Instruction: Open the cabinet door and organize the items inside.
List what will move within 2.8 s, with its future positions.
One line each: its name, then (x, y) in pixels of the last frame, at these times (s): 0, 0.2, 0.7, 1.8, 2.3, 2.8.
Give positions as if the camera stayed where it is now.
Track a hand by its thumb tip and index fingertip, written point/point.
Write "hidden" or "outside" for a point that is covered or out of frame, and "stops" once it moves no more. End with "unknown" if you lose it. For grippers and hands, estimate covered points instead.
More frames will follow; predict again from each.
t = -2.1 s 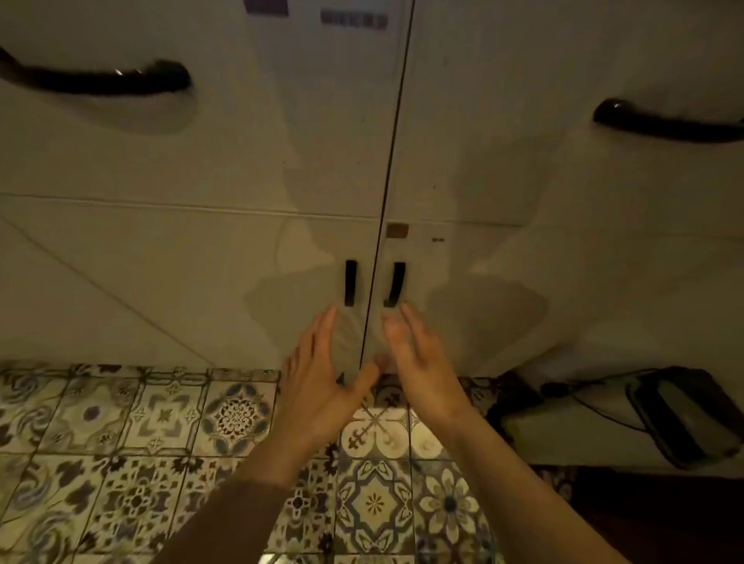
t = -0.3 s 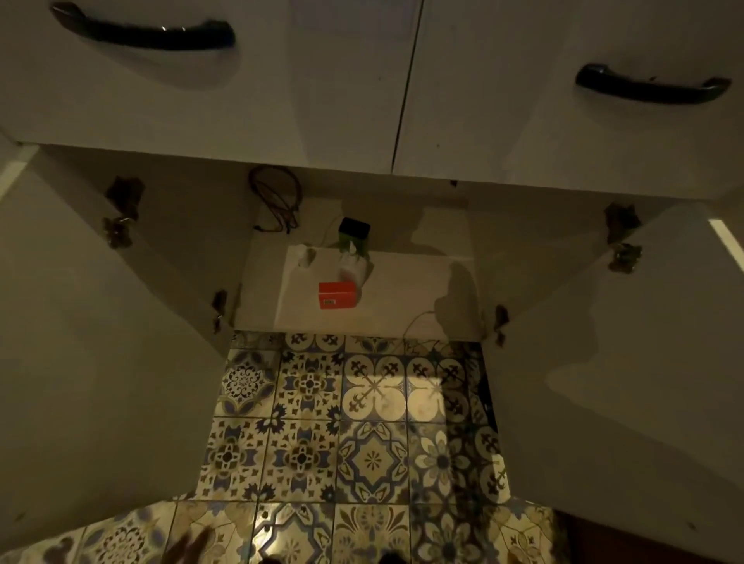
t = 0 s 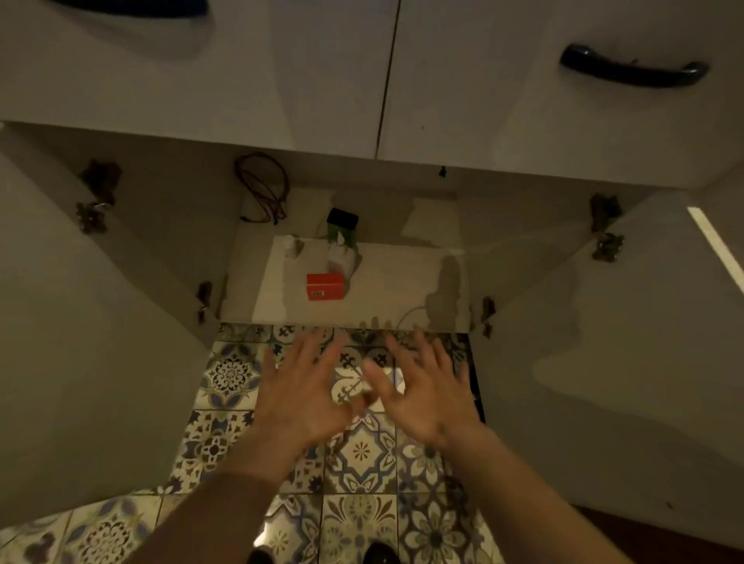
white pump bottle: (341, 258) (341, 258) (341, 258) (330, 257) (283, 243) (240, 226)
small white bottle: (289, 245) (289, 245) (289, 245) (291, 248) (255, 253) hidden

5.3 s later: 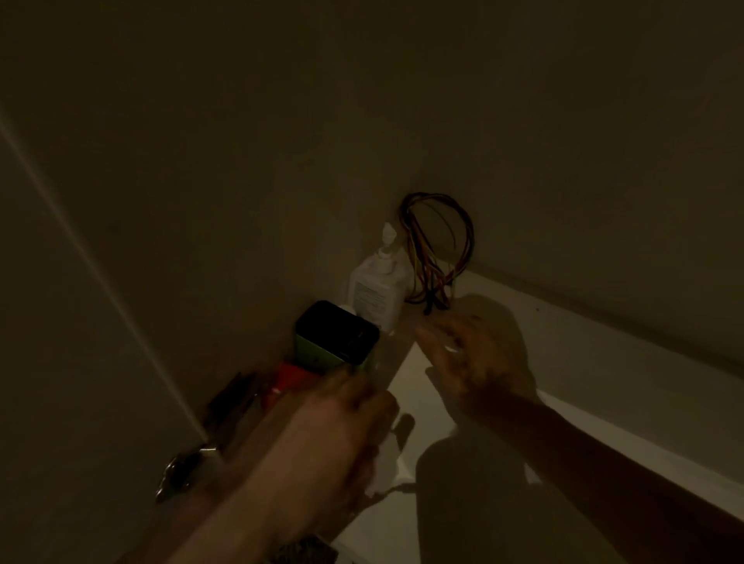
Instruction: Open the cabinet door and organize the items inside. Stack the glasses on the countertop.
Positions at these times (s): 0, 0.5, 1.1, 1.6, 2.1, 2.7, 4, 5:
left hand: (396, 449)/(407, 405) (569, 477)/(533, 373) (568, 469)/(533, 362) outside/(548, 489) unknown
right hand: (418, 334)/(423, 321) (603, 430)/(617, 397) (587, 433)/(602, 397) outside/(659, 551) unknown

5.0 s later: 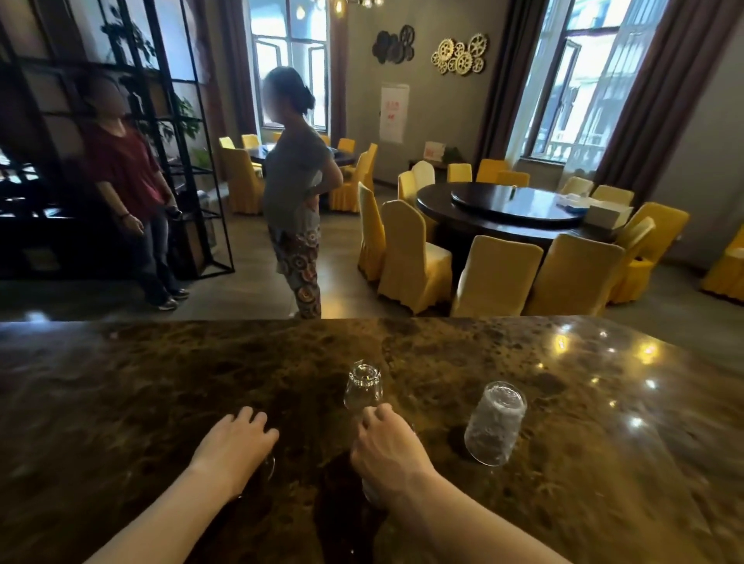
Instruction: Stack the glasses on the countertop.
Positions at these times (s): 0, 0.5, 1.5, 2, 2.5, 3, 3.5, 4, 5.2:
short clear glass: (258, 467) (289, 425) (319, 451) (319, 451) (319, 451) (319, 451) (319, 451) (319, 451) (306, 458)
small clear glass: (363, 386) (363, 386) (363, 386) (372, 396) (375, 353) (384, 358) (389, 369) (388, 370) (317, 377)
tall textured glass: (374, 477) (408, 445) (399, 446) stops
tall textured glass: (495, 423) (495, 423) (495, 423) (495, 421) (471, 395) (470, 387) (473, 396) stops
left hand: (245, 460)/(281, 419) (315, 445)/(289, 395) (336, 392)/(312, 347) (357, 408)/(386, 365) (390, 376)/(365, 342) (400, 374)/(373, 335) (405, 389)/(379, 349) (403, 384)/(367, 335) (324, 470)/(326, 410)
right hand: (374, 462)/(368, 438) (383, 486)/(406, 424) (455, 456)/(437, 392) (476, 425)/(473, 401) (475, 411)/(471, 376) (444, 417)/(464, 374) (446, 432)/(466, 387) (484, 440)/(498, 375) (317, 389)/(309, 343)

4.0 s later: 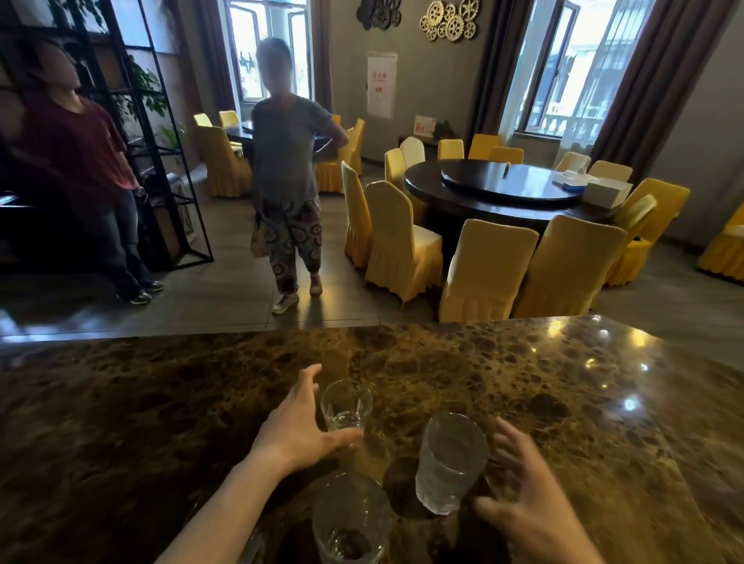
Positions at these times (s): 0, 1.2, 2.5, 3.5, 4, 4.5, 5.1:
short clear glass: (250, 547) (220, 558) (191, 563) (191, 563) (191, 563) (191, 563) (209, 555)
small clear glass: (345, 410) (250, 427) (213, 451) stops
tall textured glass: (351, 521) (351, 521) (351, 521) (351, 497) (350, 492) (319, 524) (319, 524)
tall textured glass: (449, 463) (449, 463) (446, 466) (319, 405) (322, 404) (307, 423) (307, 423)
left hand: (363, 432)/(321, 363) outside/(256, 478) outside/(395, 446) (363, 523)/(362, 434) (367, 520)/(358, 427) outside/(146, 456) outside/(238, 466)
right hand: (467, 513)/(486, 417) (252, 441)/(245, 377) (443, 494)/(427, 400) (314, 421)/(306, 355) (316, 423)/(307, 353) (240, 429)/(231, 359) (226, 470)/(181, 422)

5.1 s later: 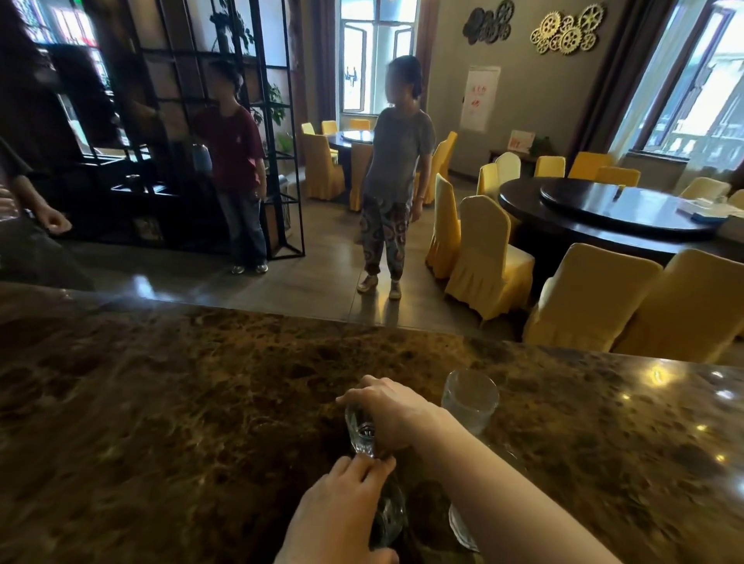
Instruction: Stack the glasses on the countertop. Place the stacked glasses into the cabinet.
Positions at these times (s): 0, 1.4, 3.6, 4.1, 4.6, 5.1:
short clear glass: (384, 512) outside outside outside outside outside
small clear glass: (364, 429) outside outside outside outside outside
left hand: (404, 536)/(404, 442) outside outside outside outside outside
right hand: (377, 444)/(340, 394) outside outside unknown

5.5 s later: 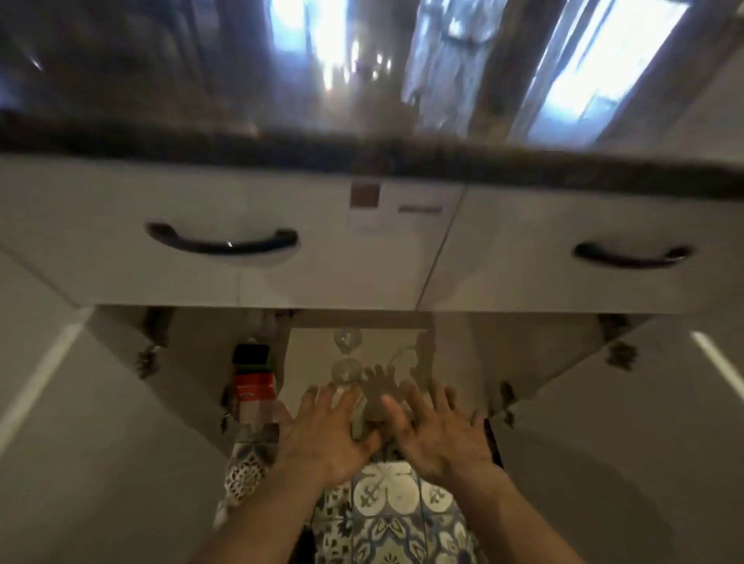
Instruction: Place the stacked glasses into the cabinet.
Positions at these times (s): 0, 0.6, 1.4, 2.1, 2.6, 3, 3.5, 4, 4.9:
tall textured glass: (471, 17) (471, 17) (471, 17) (471, 17) (457, 15) (507, 0) outside (720, 242) (446, 417)
tall textured glass: hidden outside outside outside outside outside outside (502, 149) (372, 467)

